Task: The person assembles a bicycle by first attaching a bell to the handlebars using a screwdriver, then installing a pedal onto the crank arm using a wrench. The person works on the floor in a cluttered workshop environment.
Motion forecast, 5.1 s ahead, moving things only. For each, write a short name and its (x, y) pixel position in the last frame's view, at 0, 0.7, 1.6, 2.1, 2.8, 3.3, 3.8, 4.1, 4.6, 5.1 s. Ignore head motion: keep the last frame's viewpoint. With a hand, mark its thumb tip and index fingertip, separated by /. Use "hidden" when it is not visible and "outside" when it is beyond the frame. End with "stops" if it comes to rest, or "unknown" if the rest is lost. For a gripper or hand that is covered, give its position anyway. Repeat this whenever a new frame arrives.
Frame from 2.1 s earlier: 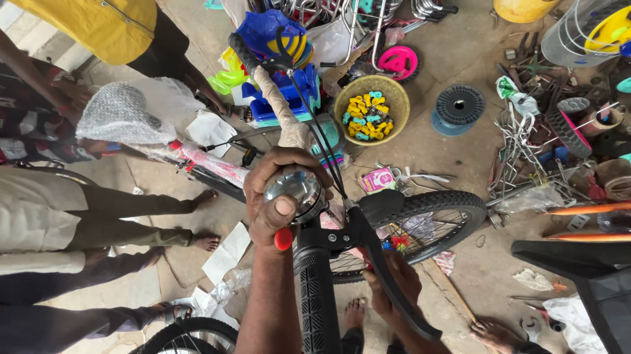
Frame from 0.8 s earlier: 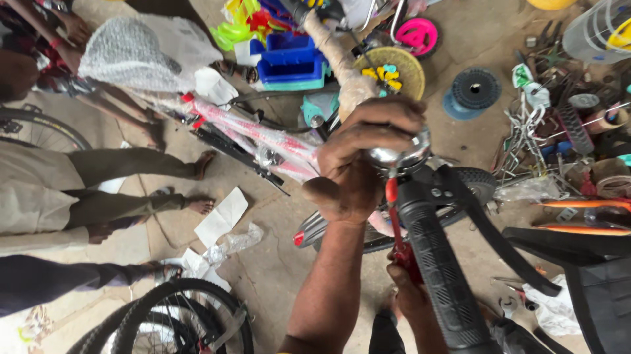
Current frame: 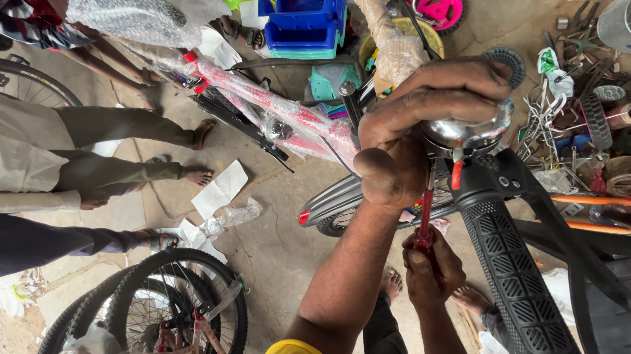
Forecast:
left hand: (349, 166)/(484, 134) (352, 157)/(484, 131) (344, 157)/(470, 131) (339, 156)/(462, 132) (342, 154)/(471, 130) (339, 153)/(461, 131) (325, 146)/(457, 122) (331, 141)/(458, 119) (340, 139)/(457, 121) (346, 138)/(460, 118)
right hand: (417, 252)/(422, 225) (416, 236)/(440, 217) (414, 257)/(418, 230) (416, 242)/(434, 221) (418, 242)/(425, 220) (415, 252)/(416, 219) (409, 229)/(433, 213) (407, 238)/(430, 219) (409, 232)/(441, 218) (405, 244)/(432, 225)

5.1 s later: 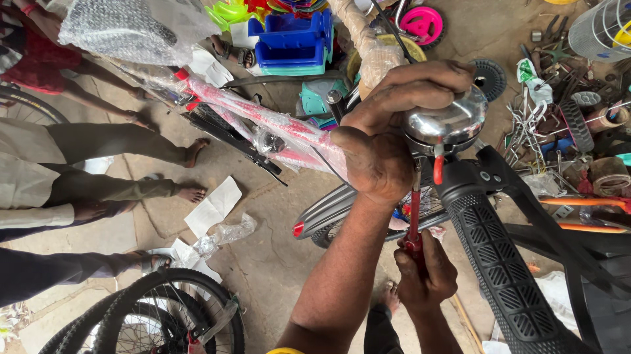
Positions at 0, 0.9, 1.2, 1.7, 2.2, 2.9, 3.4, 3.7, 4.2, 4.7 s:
red-handled screwdriver: (413, 224) (421, 213) (421, 224) (419, 220) (403, 230) (409, 219) (415, 222) (420, 218) (415, 218) (421, 214)
chrome bicycle bell: (445, 118) (446, 118) (445, 123) (450, 128) (440, 127) (443, 133) (442, 129) (445, 130) stops
left hand: (334, 141)/(443, 118) (341, 143)/(446, 114) (339, 156)/(441, 125) (346, 160)/(451, 116) (333, 158)/(442, 117) (315, 205)/(456, 146) (334, 178)/(458, 141) (338, 171)/(461, 139) (322, 166)/(463, 146) (324, 160)/(460, 147)
right hand: (400, 250)/(426, 229) (413, 237)/(427, 216) (436, 248)/(411, 223) (413, 242)/(405, 220) (415, 246)/(385, 246) (413, 244)/(412, 225) (421, 247)/(421, 231) (427, 247)/(423, 217) (416, 238)/(406, 216) (419, 237)/(419, 207)

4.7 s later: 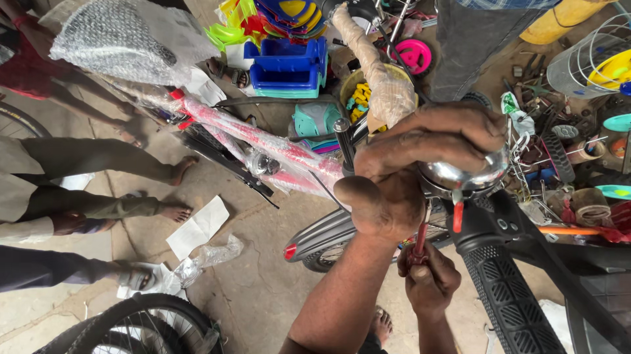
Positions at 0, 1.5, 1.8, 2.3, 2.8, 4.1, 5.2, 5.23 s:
red-handled screwdriver: (420, 244) (447, 252) (445, 250) hidden outside hidden hidden hidden
chrome bicycle bell: (464, 165) (461, 169) (462, 166) (462, 167) (457, 155) stops
left hand: (335, 195)/(472, 184) (332, 201)/(460, 175) (328, 213)/(456, 174) (342, 206)/(444, 164) (392, 195)/(460, 218) (320, 192)/(329, 216) (348, 306)/(347, 315) (343, 306)/(341, 315)
right hand: (419, 268)/(417, 236) (417, 265)/(431, 249) (418, 266)/(424, 245) (418, 283)/(392, 289) (444, 321)/(427, 319) (402, 329)/(390, 340) (350, 324)/(347, 337) (344, 319)/(342, 332)

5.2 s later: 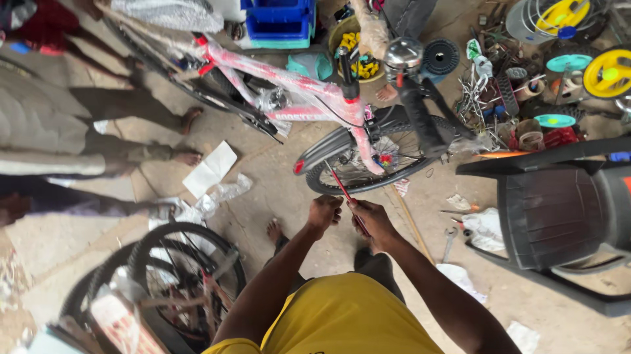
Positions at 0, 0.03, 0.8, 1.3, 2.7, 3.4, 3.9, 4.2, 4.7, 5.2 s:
red-handled screwdriver: (349, 200) (345, 196) (288, 167) (266, 163) (289, 173) (248, 166) stops
black bicycle pedal: hidden hidden hidden hidden hidden hidden hidden (299, 162) (283, 168) (293, 172)
left hand: (346, 192)/(345, 201) (342, 192)/(341, 200) (279, 164)/(278, 170) (248, 165)/(243, 165) (272, 87)/(266, 69) (265, 81)/(263, 54) (271, 80)/(263, 55) (275, 81)/(264, 60) (272, 77)/(261, 58) (294, 154)/(299, 153)
right hand: (348, 198)/(346, 209) (344, 196)/(342, 206) (285, 168)/(284, 166) (262, 163)/(269, 163) (283, 167)/(287, 167) (319, 131)/(326, 131) (328, 140)/(336, 139) (300, 155)/(310, 154) (282, 164)/(289, 170) (289, 172)/(305, 170)

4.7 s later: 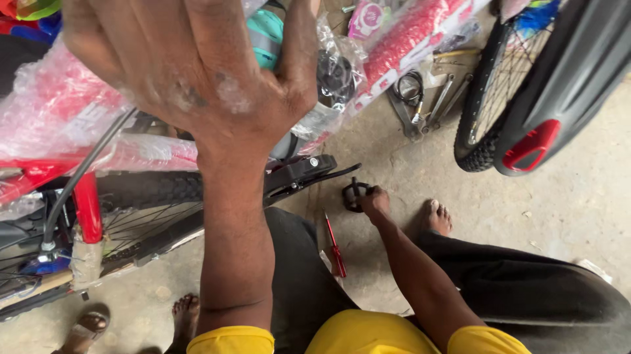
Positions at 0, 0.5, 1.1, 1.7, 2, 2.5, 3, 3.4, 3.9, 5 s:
black bicycle pedal: (356, 196) (414, 180) (398, 181) (364, 192) (365, 187) (364, 187) (364, 187) (364, 185) (363, 182) (363, 178)
black crank arm: (333, 175) (333, 175) (316, 179) (307, 172) hidden hidden hidden hidden hidden (293, 170)
left hand: (283, 7)/outside (373, 161)/(377, 151) (361, 161)/(370, 147) (354, 149)/(359, 154) (354, 154)/(358, 157) (364, 159)/(369, 155) (360, 153)/(356, 148) stops
right hand: (350, 194)/(364, 190) (413, 187)/(424, 159) (401, 186)/(407, 167) (364, 195)/(374, 179) (365, 190)/(376, 175) (370, 187)/(373, 173) (369, 185)/(374, 175) (369, 182)/(372, 173) (371, 177)/(372, 171) (386, 142)/(364, 153)

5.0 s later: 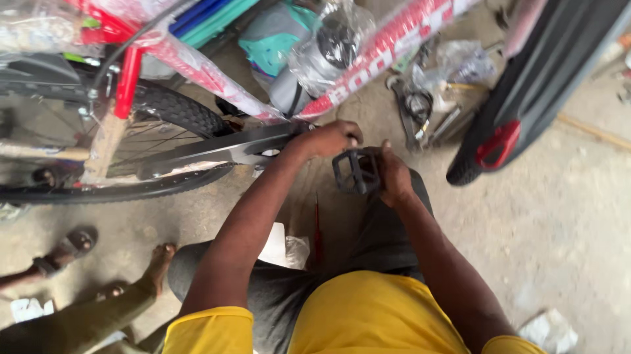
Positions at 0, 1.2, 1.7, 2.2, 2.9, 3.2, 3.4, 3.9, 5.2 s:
black bicycle pedal: (357, 171) (365, 173) (291, 172) (297, 168) (241, 194) (337, 189) (371, 170) (224, 193) (272, 177)
steel open-end wrench: (457, 126) (379, 127) (347, 154) (321, 131) (271, 167) (352, 169) (387, 138) (258, 169) (301, 146)
black crank arm: (296, 144) (325, 151) (280, 147) (282, 143) (257, 167) (320, 165) (333, 148) (250, 172) (286, 154)
left hand: (359, 146)/(361, 143) (366, 164)/(362, 155) (290, 163)/(295, 154) (294, 161)/(296, 148) (244, 186)/(235, 181) (344, 179)/(341, 175) (377, 163)/(374, 155) (232, 197)/(219, 191) (273, 166)/(264, 161)
right hand: (384, 142)/(363, 148) (365, 141)/(360, 148) (365, 166)/(365, 165) (357, 132)/(358, 128) (305, 172)/(304, 165) (364, 169)/(365, 165) (410, 142)/(410, 142) (290, 187)/(278, 175) (346, 164)/(324, 144)

